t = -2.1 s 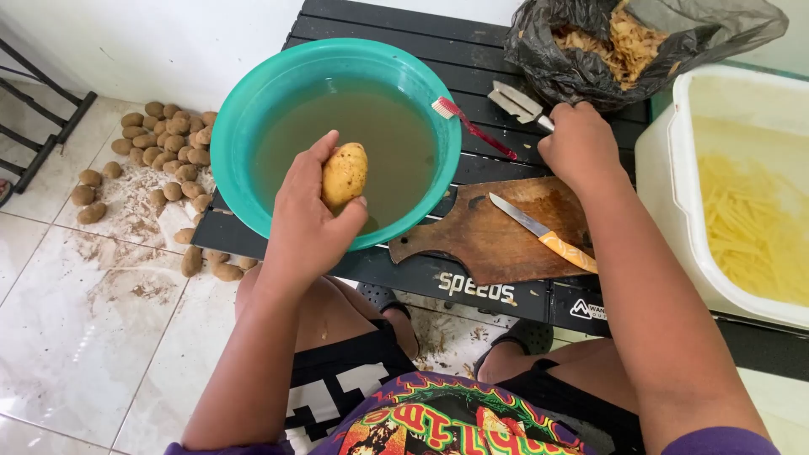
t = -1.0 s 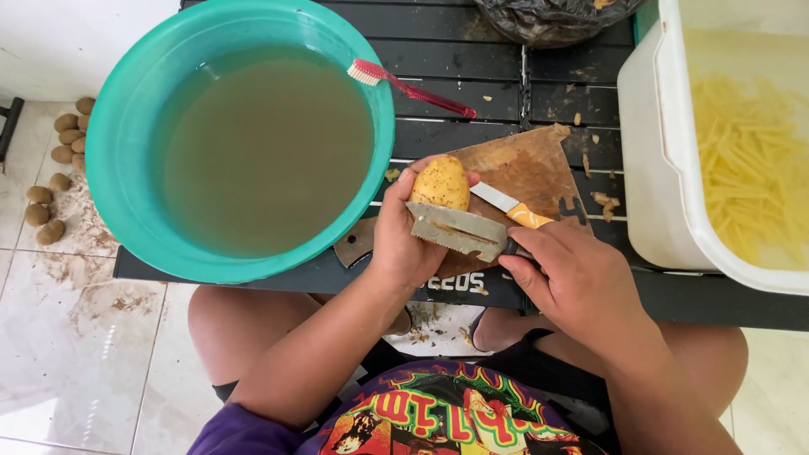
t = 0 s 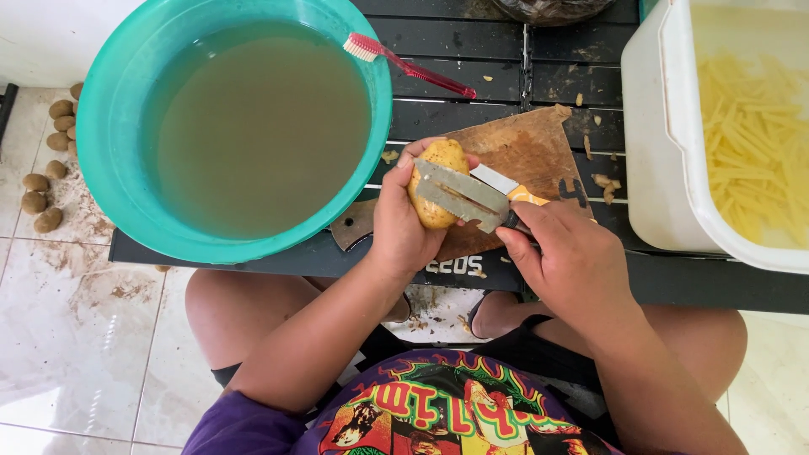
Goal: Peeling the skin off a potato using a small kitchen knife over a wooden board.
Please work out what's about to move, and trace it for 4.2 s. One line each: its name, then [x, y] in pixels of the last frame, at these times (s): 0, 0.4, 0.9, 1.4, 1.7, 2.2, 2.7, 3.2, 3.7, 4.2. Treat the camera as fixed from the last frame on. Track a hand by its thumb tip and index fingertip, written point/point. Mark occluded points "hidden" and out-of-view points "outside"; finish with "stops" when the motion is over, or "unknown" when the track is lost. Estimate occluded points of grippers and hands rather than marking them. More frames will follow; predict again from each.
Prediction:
yellow potato: [440, 182] [457, 209] [467, 213] [461, 204] [456, 196] [446, 184] [492, 185] [470, 182] [468, 179] [474, 187]
slotted metal peeler knife with black handle: [473, 200] [480, 181] [500, 152] [507, 156] [526, 148] [519, 158] [559, 154] [502, 189] [500, 193] [501, 184]
left hand: [407, 162]/[438, 141] [433, 182]/[455, 154] [444, 193]/[461, 177] [437, 185]/[456, 169] [442, 180]/[452, 167] [408, 163]/[437, 130] [494, 225]/[458, 169] [486, 218]/[449, 143] [482, 220]/[452, 129] [484, 224]/[457, 130]
right hand: [505, 232]/[515, 210] [506, 220]/[518, 198] [531, 189]/[526, 184] [530, 197]/[545, 186] [551, 200]/[567, 178] [547, 193]/[553, 180] [567, 202]/[554, 190] [532, 216]/[544, 197] [526, 217]/[539, 202] [523, 215]/[539, 197]

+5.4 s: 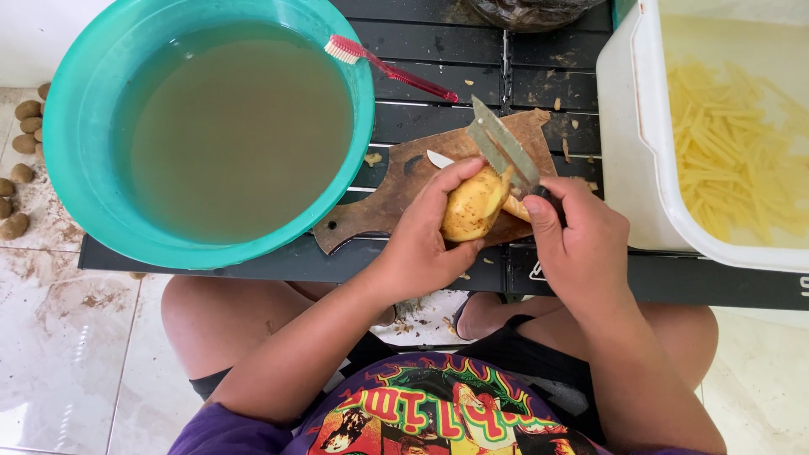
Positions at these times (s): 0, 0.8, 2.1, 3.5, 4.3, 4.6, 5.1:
yellow potato: [475, 203] [459, 195] [446, 190] [447, 192] [448, 206] [467, 214] [453, 210]
slotted metal peeler knife with black handle: [509, 154] [568, 126] [479, 203] [483, 205] [491, 190] [506, 176] [487, 193]
left hand: [480, 241]/[478, 161] [464, 233]/[435, 143] [455, 229]/[430, 153] [455, 232]/[430, 158] [459, 244]/[436, 162] [469, 253]/[455, 171] [465, 243]/[444, 164]
right hand: [534, 194]/[539, 184] [565, 194]/[561, 148] [508, 228]/[520, 210] [511, 231]/[524, 214] [514, 225]/[531, 208] [533, 213]/[547, 200] [513, 227]/[528, 212]

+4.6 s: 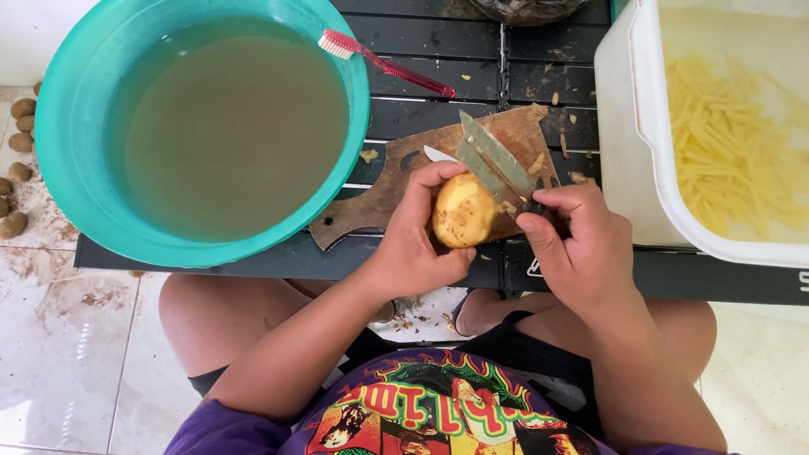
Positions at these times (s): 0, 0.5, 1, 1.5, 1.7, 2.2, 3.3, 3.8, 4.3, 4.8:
yellow potato: [464, 210] [451, 205] [447, 204] [462, 212] [458, 200] [438, 185] [433, 189] [421, 173] [434, 184] [451, 203]
slotted metal peeler knife with black handle: [503, 171] [484, 188] [486, 191] [503, 169] [501, 172] [481, 199] [481, 182] [452, 217] [453, 203] [461, 186]
left hand: [467, 249]/[452, 166] [462, 238]/[441, 159] [447, 239]/[432, 169] [456, 246]/[449, 184] [448, 237]/[440, 163] [451, 221]/[421, 143] [464, 227]/[419, 143] [366, 178]/[416, 134] [388, 177]/[424, 144] [420, 195]/[442, 152]
right hand: [530, 208]/[545, 194] [510, 222]/[526, 207] [515, 227]/[528, 211] [536, 214]/[543, 207] [535, 213]/[547, 203] [509, 225]/[526, 210] [509, 219]/[524, 202] [488, 241]/[489, 224] [485, 237]/[495, 217] [491, 233]/[505, 212]

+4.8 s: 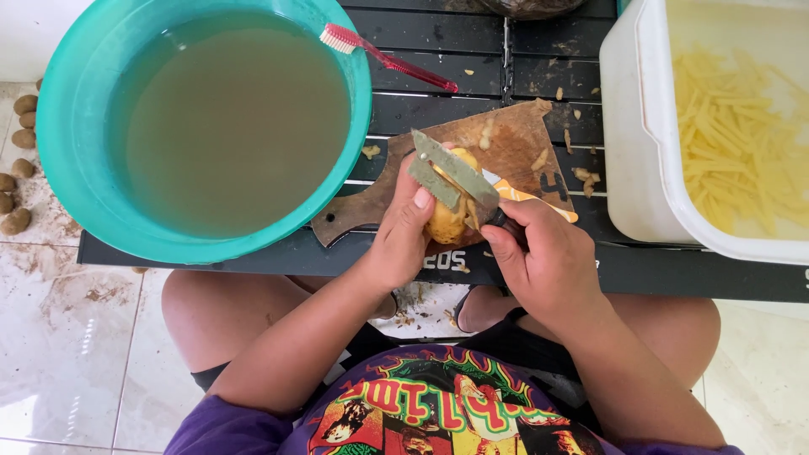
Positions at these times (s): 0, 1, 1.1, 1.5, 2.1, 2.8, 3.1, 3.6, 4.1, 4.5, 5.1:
yellow potato: [453, 198] [465, 202] [460, 201] [462, 203] [430, 178] [427, 172] [442, 187] [436, 184] [435, 181] [440, 186] [450, 193]
slotted metal peeler knife with black handle: [463, 181] [526, 130] [544, 126] [586, 109] [474, 165] [457, 202] [457, 186] [463, 186] [468, 183] [468, 190] [503, 149]
left hand: [422, 190]/[444, 147] [444, 215]/[468, 161] [439, 214]/[460, 162] [440, 214]/[463, 162] [401, 165]/[423, 134] [388, 159]/[414, 131] [408, 171]/[431, 139] [402, 168]/[426, 134] [397, 166]/[419, 136] [405, 173]/[422, 141] [425, 192]/[443, 149]
right hand: [493, 229]/[508, 208] [548, 189]/[558, 180] [558, 178]/[576, 171] [558, 150]/[579, 162] [508, 207]/[507, 190] [487, 231]/[497, 215] [482, 225]/[496, 208] [490, 223]/[504, 210] [499, 216]/[511, 204] [493, 226]/[509, 213] [522, 194]/[529, 194]

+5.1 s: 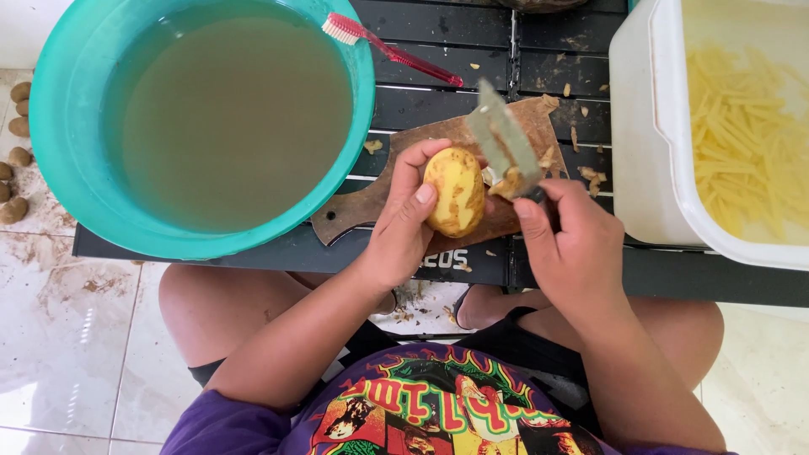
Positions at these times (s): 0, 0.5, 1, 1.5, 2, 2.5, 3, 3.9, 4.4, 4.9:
yellow potato: [454, 191] [452, 193] [443, 175] [472, 188] [447, 179] [449, 174] [464, 198] [449, 175] stops
slotted metal peeler knife with black handle: [508, 147] [611, 107] [538, 124] [565, 133] [512, 150] [475, 195] [496, 159] [479, 190] [479, 211] [483, 209]
left hand: [428, 190]/[447, 146] [428, 191]/[442, 147] [410, 166]/[432, 133] [474, 223]/[450, 173] [463, 221]/[428, 129] [472, 223]/[439, 125] [483, 231]/[465, 149] [477, 222]/[440, 117] [481, 232]/[444, 123] [484, 230]/[444, 124]
right hand: [527, 193]/[534, 192] [562, 164]/[592, 166] [550, 188]/[556, 168] [549, 214]/[541, 191] [532, 204]/[538, 180] [505, 230]/[517, 208] [516, 204]/[530, 184] [506, 224]/[517, 204] [512, 239]/[532, 229] [511, 236]/[533, 230]

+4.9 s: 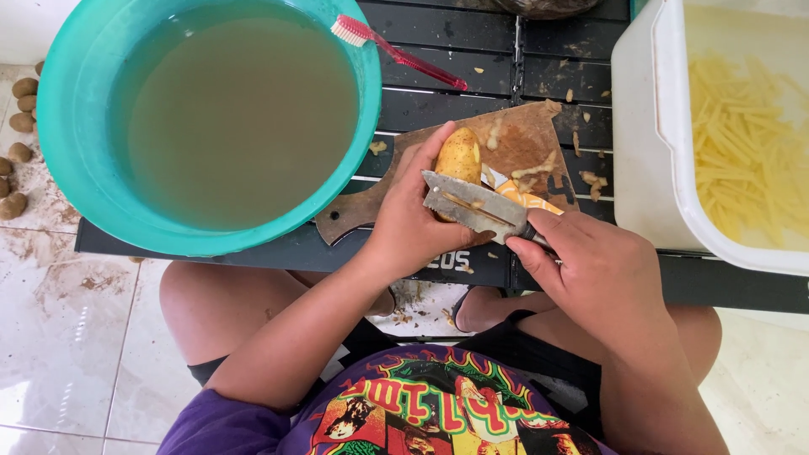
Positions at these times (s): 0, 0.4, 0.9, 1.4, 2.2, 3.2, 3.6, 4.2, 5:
yellow potato: [456, 169] [461, 179] [459, 180] [464, 193] [468, 204] [479, 203] [478, 202] [465, 190] [443, 172]
slotted metal peeler knife with black handle: [487, 210] [486, 202] [490, 195] [499, 190] [501, 186] [573, 134] [574, 146] [534, 177] [511, 155]
left hand: [488, 230]/[450, 125] [496, 229]/[460, 129] [495, 223]/[461, 132] [496, 232]/[465, 137] [493, 239]/[479, 162] [496, 249]/[488, 156] [497, 248]/[486, 155] [493, 233]/[462, 138] [458, 210]/[444, 139]
right hand: [515, 236]/[536, 231] [515, 233]/[533, 218] [518, 232]/[534, 213] [528, 229]/[549, 223] [530, 227]/[547, 218] [582, 180]/[593, 179] [541, 193]/[589, 205] [560, 209]/[564, 196] [543, 205]/[550, 178]

